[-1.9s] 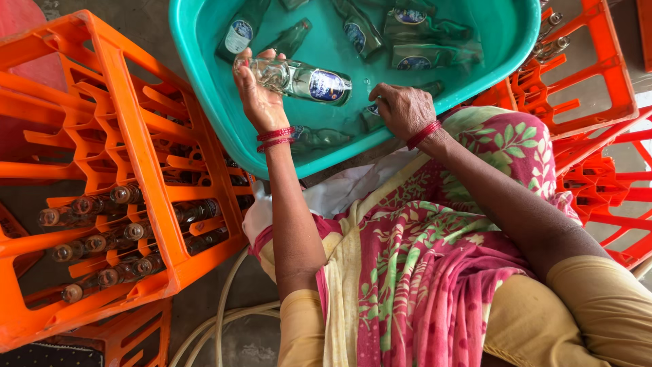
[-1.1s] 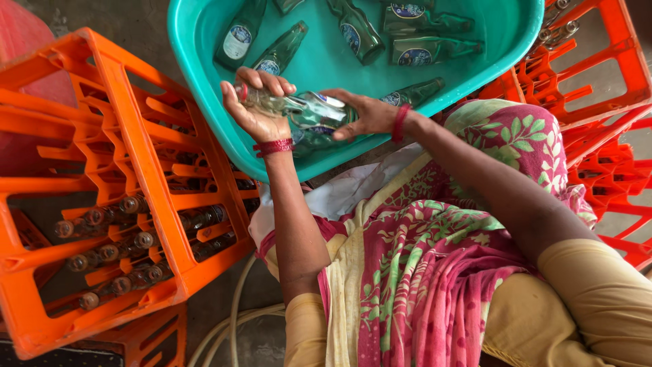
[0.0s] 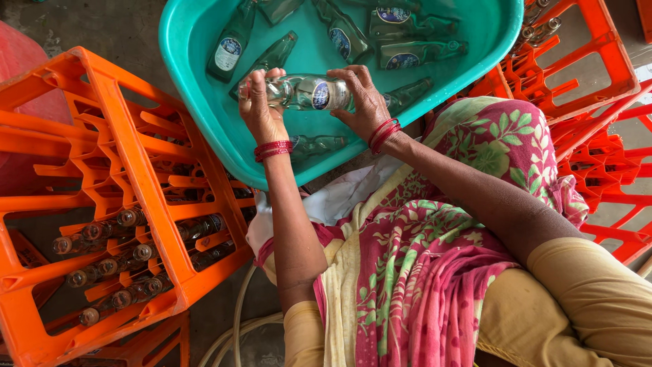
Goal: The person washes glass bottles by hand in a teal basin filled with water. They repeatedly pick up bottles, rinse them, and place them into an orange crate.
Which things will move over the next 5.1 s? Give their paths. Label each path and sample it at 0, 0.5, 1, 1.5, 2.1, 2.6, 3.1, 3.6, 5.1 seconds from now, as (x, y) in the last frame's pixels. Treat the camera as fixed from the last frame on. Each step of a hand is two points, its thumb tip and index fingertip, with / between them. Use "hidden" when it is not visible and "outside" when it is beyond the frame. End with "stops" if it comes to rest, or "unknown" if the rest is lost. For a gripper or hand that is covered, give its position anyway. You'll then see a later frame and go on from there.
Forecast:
clear glass bottle with blue label: (301, 93) (295, 94) (306, 88) (306, 84) (309, 85) (306, 86) (306, 84) (301, 83) (393, 24)
left hand: (256, 74)/(259, 72) (254, 74)/(257, 74) (272, 93)/(257, 87) (274, 82)/(267, 82) (272, 79)/(273, 84) (258, 83)/(257, 79) (255, 80)/(255, 80) (253, 82)/(253, 81) (223, 110)/(212, 98)
right hand: (332, 117)/(330, 73) (329, 119)/(319, 78) (336, 104)/(325, 73) (330, 104)/(309, 64) (325, 102)/(311, 67) (328, 100)/(312, 67) (330, 99)/(312, 67) (314, 96)/(309, 74) (398, 47)/(380, 7)

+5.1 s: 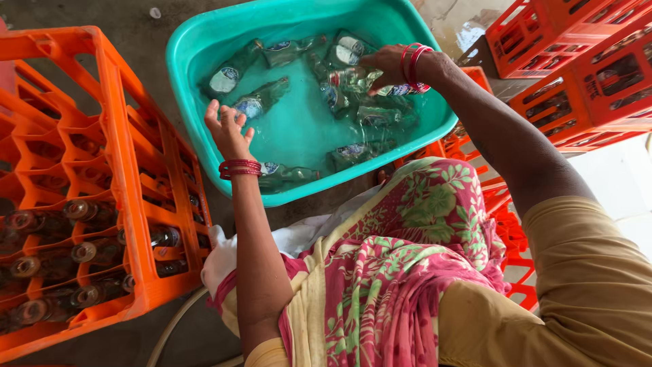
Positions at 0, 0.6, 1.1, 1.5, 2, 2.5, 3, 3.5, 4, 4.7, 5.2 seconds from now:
clear glass bottle with blue label: (369, 81) (377, 79) (384, 66) (391, 56) (397, 43) (400, 33) (402, 21) (398, 15) (395, 18) (351, 49) (256, 97)
left hand: (225, 110)/(214, 103) (222, 107)/(213, 102) (223, 106)/(215, 101) (223, 103)/(216, 101) (224, 105)/(216, 100) (224, 104)/(217, 102) (224, 104)/(217, 101) (225, 107)/(217, 103) (227, 106)/(220, 102) (253, 104)/(240, 96) (275, 94)/(240, 84)
right hand: (371, 96)/(361, 69) (392, 93)/(376, 67) (402, 80)/(382, 50) (411, 67)/(387, 36) (419, 50)/(391, 26) (426, 31)/(397, 13) (413, 23)/(399, 3) (407, 28)/(398, 13) (400, 32)/(398, 20) (384, 46)/(362, 25) (275, 123)/(254, 83)

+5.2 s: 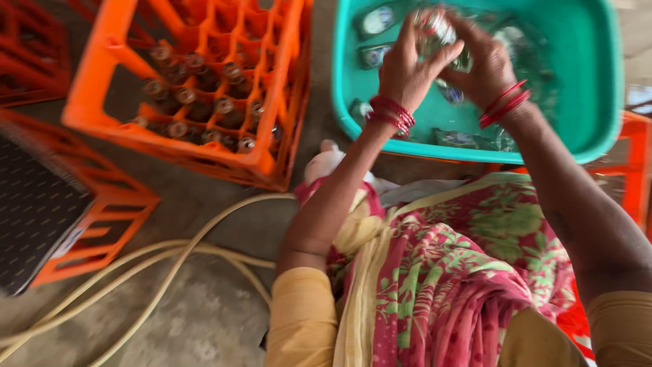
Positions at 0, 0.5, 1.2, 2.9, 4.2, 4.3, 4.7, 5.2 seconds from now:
clear glass bottle with blue label: (438, 36) (247, 17) hidden hidden hidden hidden hidden hidden
teal plastic basin: (474, 66) (474, 66) (474, 66) (499, 83) (453, 68) stops
thin bottle brush: hidden hidden hidden hidden hidden outside (615, 102) (615, 102)
left hand: (461, 41)/(432, 13) outside (269, 74)/(269, 81) outside (412, 134)/(414, 131) (386, 157)/(387, 144) (405, 183)/(401, 179) (400, 218)/(393, 213)
right hand: (434, 72)/(447, 19) (454, 128)/(458, 107) (466, 137)/(466, 136) outside unknown

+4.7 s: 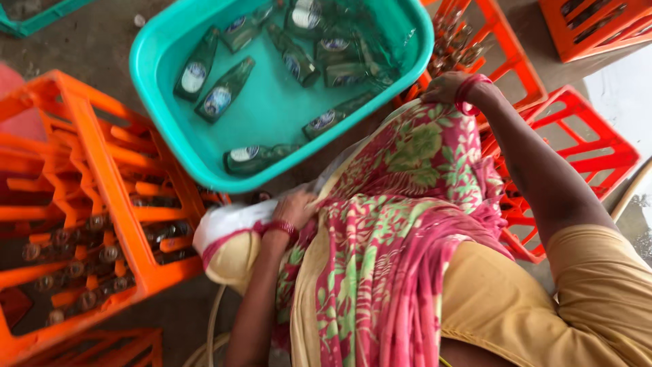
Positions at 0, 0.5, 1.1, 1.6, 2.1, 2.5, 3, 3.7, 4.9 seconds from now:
clear glass bottle with blue label: (260, 157) (260, 157) (287, 176) (251, 147) (254, 133) (261, 130) (253, 122) (262, 127) (286, 133)
left hand: (319, 205)/(316, 201) (340, 234)/(335, 233) (266, 138)/(259, 125) (251, 111)/(238, 104) (234, 114)/(228, 115) (225, 93)/(223, 102) (198, 91)/(205, 92) (195, 86)/(204, 94) (234, 109)/(242, 120)
right hand: (427, 94)/(430, 90) (407, 109)/(399, 97) (295, 178)/(290, 161) (266, 101)/(279, 107) (255, 143)/(252, 106) (259, 135)/(248, 130) (258, 132)/(258, 100) (249, 126)/(231, 108) (285, 149)/(271, 121)

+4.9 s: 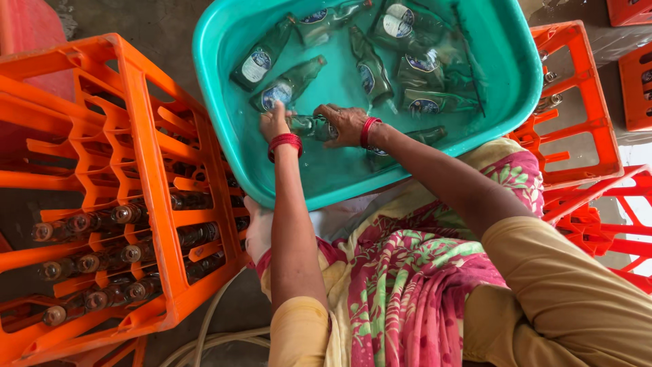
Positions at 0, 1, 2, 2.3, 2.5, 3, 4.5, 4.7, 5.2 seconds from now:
clear glass bottle with blue label: (320, 127) (391, 54) (449, 79) (448, 77) (444, 77) (377, 44) (426, 64) (425, 62) (441, 82)
left hand: (278, 95)/(283, 108) (286, 82)/(276, 66) (290, 82)/(283, 67) (307, 85)/(306, 72) (378, 106)/(378, 89) (405, 100)/(373, 65) (278, 74)/(272, 58) stops
right hand: (326, 148)/(316, 115) (395, 43)/(393, 33) (417, 88)/(414, 47) (415, 86)/(413, 46) (409, 82)/(406, 43) (370, 34)/outside (408, 69)/(409, 31) (399, 63)/(406, 13) (409, 88)/(410, 52)

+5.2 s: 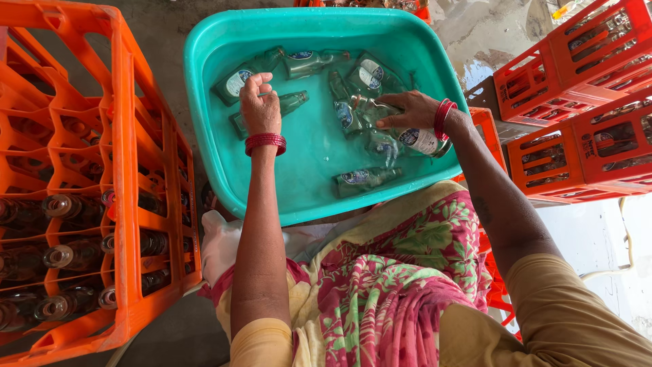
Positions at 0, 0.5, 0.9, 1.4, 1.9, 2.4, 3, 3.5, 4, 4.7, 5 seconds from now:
clear glass bottle with blue label: (403, 127) (401, 117) (368, 107) (389, 121) (391, 110) (361, 94) (384, 119) (394, 119) (401, 114) (407, 111) (410, 109)
left hand: (271, 92)/(269, 76) (291, 94)/(281, 75) (374, 152)/(366, 119) (341, 163)/(328, 163) (368, 162)/(360, 135) (380, 141)/(343, 98) (292, 91)/(289, 75) (294, 94)/(291, 80) stops
right hand: (381, 126)/(380, 101) (382, 117)/(383, 81) (357, 96)/(347, 75) (365, 121)/(365, 91) (377, 104)/(367, 81) (348, 84)/(365, 59) (366, 97)/(352, 93) (370, 97)/(360, 92) (373, 93)/(368, 88) (374, 88)/(369, 99) (375, 86)/(369, 98)

